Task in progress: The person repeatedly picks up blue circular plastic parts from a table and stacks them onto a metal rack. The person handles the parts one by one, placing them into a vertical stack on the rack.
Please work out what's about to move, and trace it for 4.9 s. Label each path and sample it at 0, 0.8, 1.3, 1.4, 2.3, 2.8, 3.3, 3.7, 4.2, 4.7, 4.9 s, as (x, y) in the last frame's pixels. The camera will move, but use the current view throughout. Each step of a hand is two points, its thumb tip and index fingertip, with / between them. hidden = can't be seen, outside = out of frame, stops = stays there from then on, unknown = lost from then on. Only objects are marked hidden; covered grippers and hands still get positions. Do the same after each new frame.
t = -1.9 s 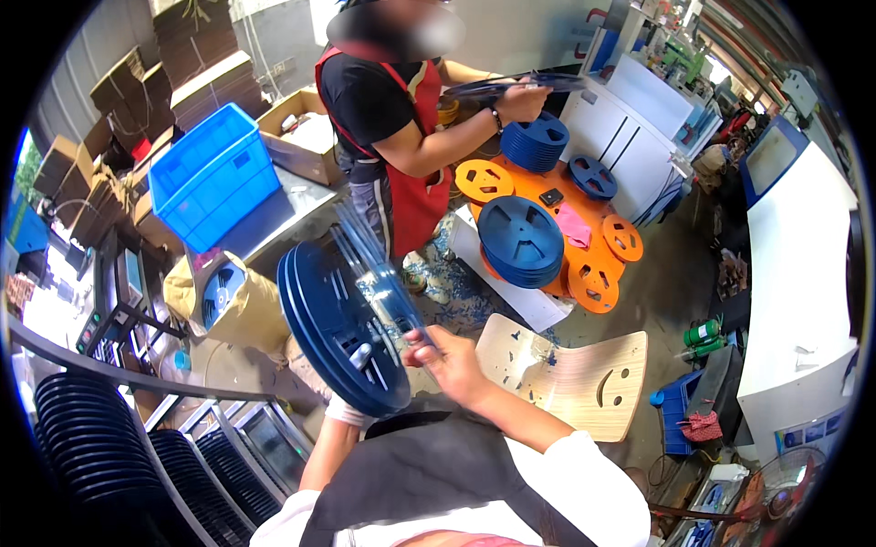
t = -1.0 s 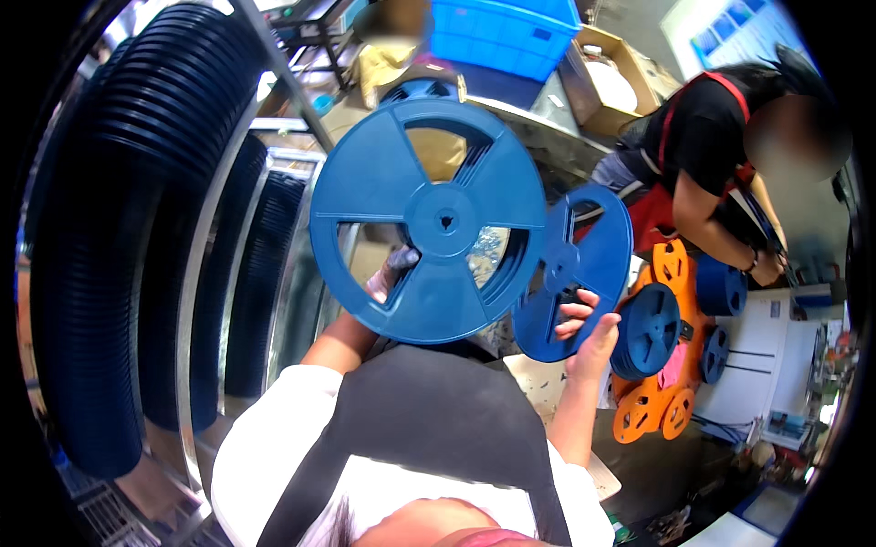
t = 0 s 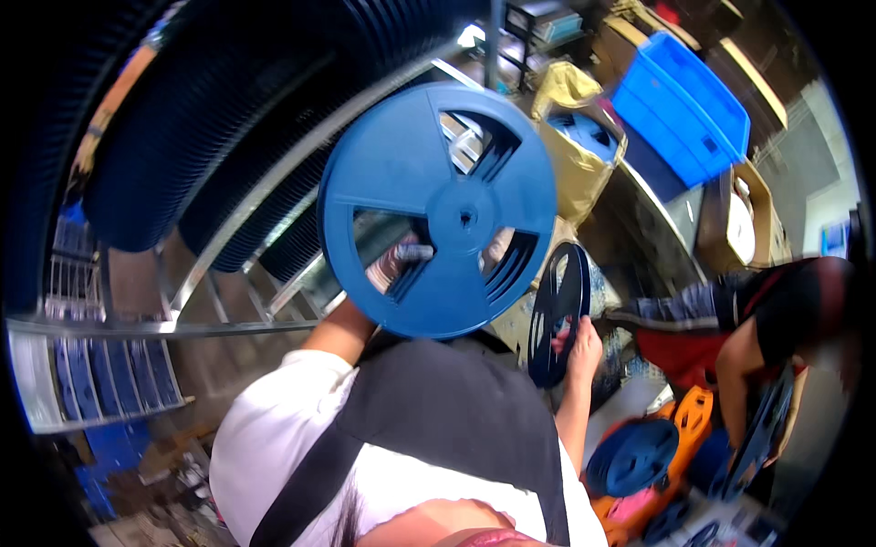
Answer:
small bunch of blue plastic reels: (445, 212) (339, 91) (301, 52) (306, 47) hidden hidden hidden hidden hidden hidden hidden
blue plastic reel: (558, 313) (532, 280) (522, 262) (522, 260) (577, 227) (610, 250) (636, 269) (598, 212) (585, 202) (567, 204) (562, 199)
right hand: (586, 315)/(568, 318) (553, 274)/(539, 285) (542, 255)/(529, 267) (541, 254)/(528, 266) (644, 303)/(614, 279) (644, 345)/(633, 324) (663, 375)/(647, 338) (652, 330)/(641, 300) (668, 348)/(675, 337) (616, 365)/(617, 358) (612, 355)/(613, 348)

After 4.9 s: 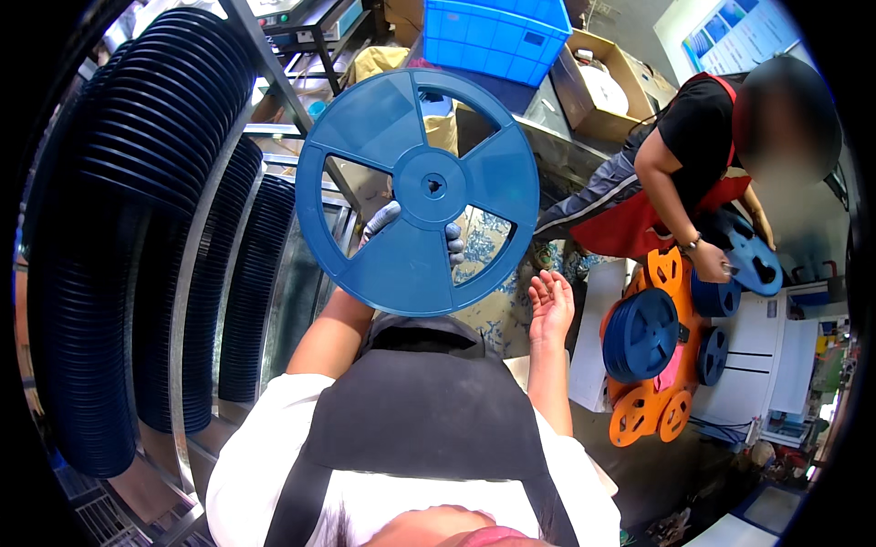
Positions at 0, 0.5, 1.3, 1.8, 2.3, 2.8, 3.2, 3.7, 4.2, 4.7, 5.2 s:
blue plastic reel: (422, 189) (390, 200) (112, 285) (135, 194) hidden hidden hidden hidden hidden hidden hidden
left hand: (396, 200)/(450, 203) (355, 213)/(411, 202) (133, 285)/(136, 271) (130, 206)/(136, 196) (184, 229)/(160, 216) (438, 256)/(455, 234) (464, 252)/(476, 236) (466, 212)/(471, 205) (474, 194)/(484, 198) (489, 219)/(495, 215) (501, 232)/(499, 225)
right hand: (559, 280)/(555, 272) (533, 259)/(528, 253) (457, 243)/(450, 241) (459, 240)/(454, 237) (469, 250)/(463, 247) (547, 341)/(543, 337) (552, 360)/(549, 358) (602, 321)/(614, 325) (602, 358)/(610, 349) (593, 353)/(605, 345) (597, 317)/(610, 317)

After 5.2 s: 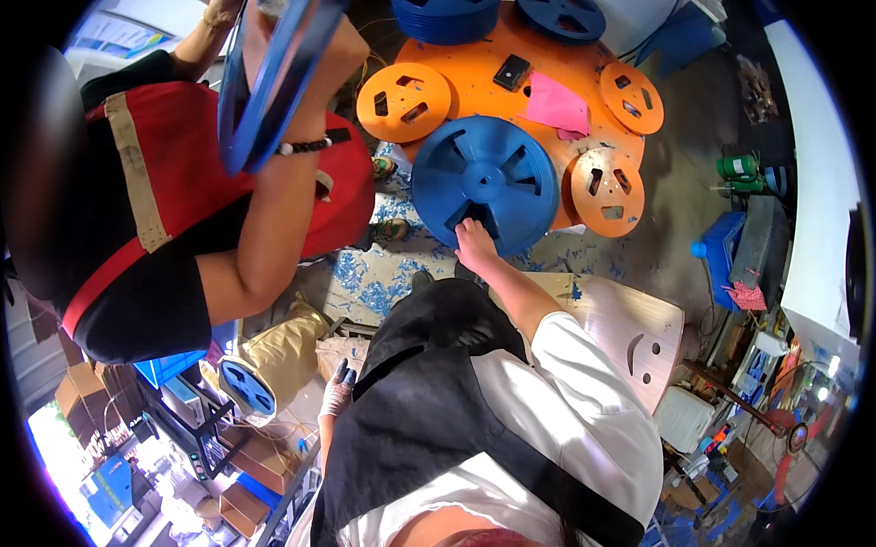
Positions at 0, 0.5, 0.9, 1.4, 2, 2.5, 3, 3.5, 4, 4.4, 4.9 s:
tall stack of blue plastic reels: (485, 185) (485, 185) (485, 185) (493, 188) (515, 181) (523, 182) (521, 183) (528, 197) (471, 358) (441, 422) (530, 383)
left hand: (351, 373)/(345, 360) (350, 397)/(343, 383) (346, 396)/(338, 382) (353, 397)/(348, 385) (358, 388)/(350, 374) (358, 394)/(351, 382) (359, 388)/(352, 374) (379, 405)/(372, 391) (390, 433)/(379, 421) (417, 410)/(404, 385) (433, 329)/(433, 312)
right hand: (458, 250)/(461, 229) (449, 256)/(463, 228) (459, 254)/(475, 233) (491, 257)/(492, 245) (497, 256)/(502, 240) (534, 249)/(529, 239) (523, 249)/(522, 237) (515, 247)/(512, 227) (564, 387)/(549, 375) (504, 435)/(493, 421) (574, 368)/(559, 365)

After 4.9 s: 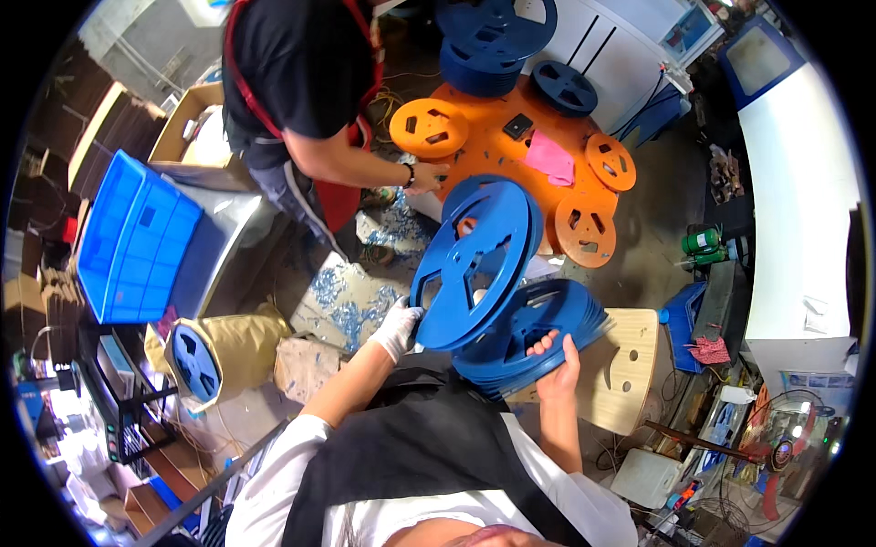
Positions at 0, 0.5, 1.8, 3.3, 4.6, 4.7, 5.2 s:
tall stack of blue plastic reels: (531, 335) (551, 311) (560, 297) (368, 412) (364, 384) stops
blue plastic reel: (475, 263) (455, 166) (433, 139) (433, 139) (433, 139) (433, 139) hidden
left hand: (424, 310)/(425, 296) (409, 193)/(398, 200) (459, 227)/(454, 217) (364, 451)/(351, 450) (338, 435)/(329, 438) (339, 432)/(328, 435) (346, 415)/(336, 413)
right hand: (568, 335)/(553, 334) (563, 350)/(552, 344) (585, 339)/(576, 327) (411, 478)/(390, 459) (389, 456)/(374, 436) stops

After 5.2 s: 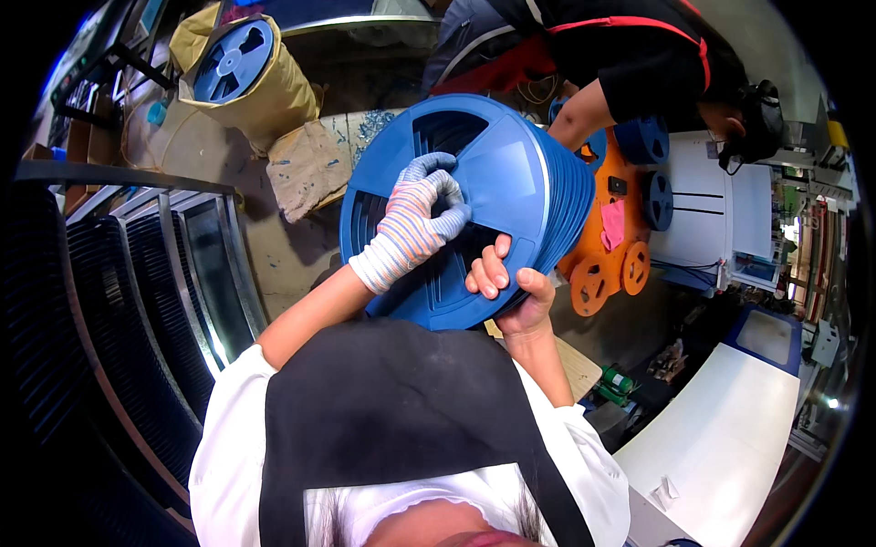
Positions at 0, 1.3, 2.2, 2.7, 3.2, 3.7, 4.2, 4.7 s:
tall stack of blue plastic reels: (465, 209) (432, 173) (426, 160) (429, 146) (418, 133) (421, 171) (431, 177) (421, 162)
blue plastic reel: hidden hidden (248, 216) (187, 275) (365, 165) (227, 222) (235, 225) (197, 262)
left hand: (464, 213)/(454, 203) (375, 214)/(337, 174) (224, 249)/(278, 195) (194, 314)/(217, 246) (381, 212)/(323, 161) (221, 271)/(270, 216) (212, 262)/(259, 212) (200, 294)/(230, 235)
right hand: (529, 276)/(503, 250) (555, 228)/(522, 205) (553, 159)/(526, 163) (574, 185)/(546, 187) (461, 206)/(425, 202) (490, 164)/(461, 168) (553, 204)/(529, 203) (562, 219)/(536, 218)

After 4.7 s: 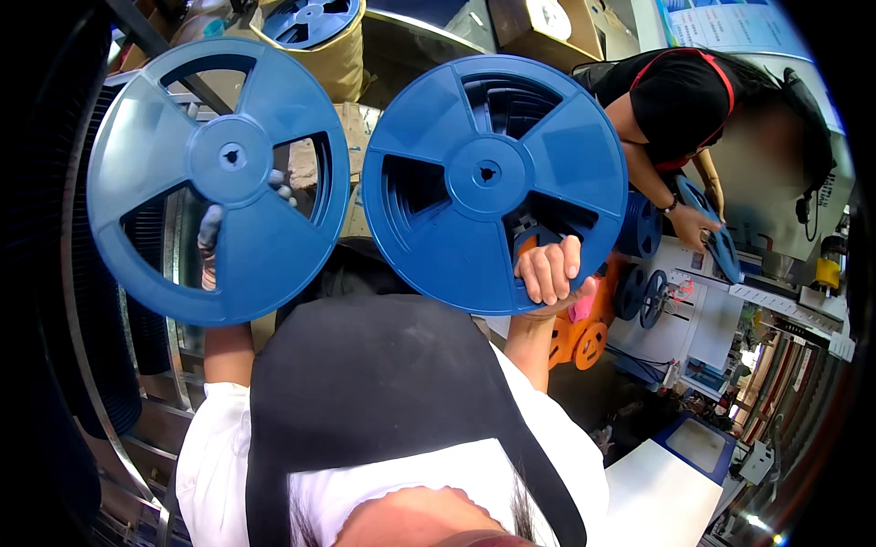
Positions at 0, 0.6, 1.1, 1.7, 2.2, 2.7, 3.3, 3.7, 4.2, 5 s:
tall stack of blue plastic reels: (493, 182) (493, 183) (403, 178) (373, 175) (365, 164) (381, 148) (432, 174) (446, 181) (434, 189) (432, 166)
blue plastic reel: (222, 175) (265, 196) (161, 398) hidden hidden hidden hidden hidden hidden hidden
left hand: (211, 211)/(268, 163) (274, 226)/(307, 188) (200, 396)/(186, 336) unknown
right hand: (598, 281)/(575, 273) (595, 273)/(571, 260) (501, 149)/(475, 152) (458, 155)/(432, 158) (449, 150)/(423, 152) (512, 182)/(487, 181) (548, 251)/(514, 246) (559, 263)/(528, 257) (551, 270)/(516, 261) (586, 245)/(555, 239)

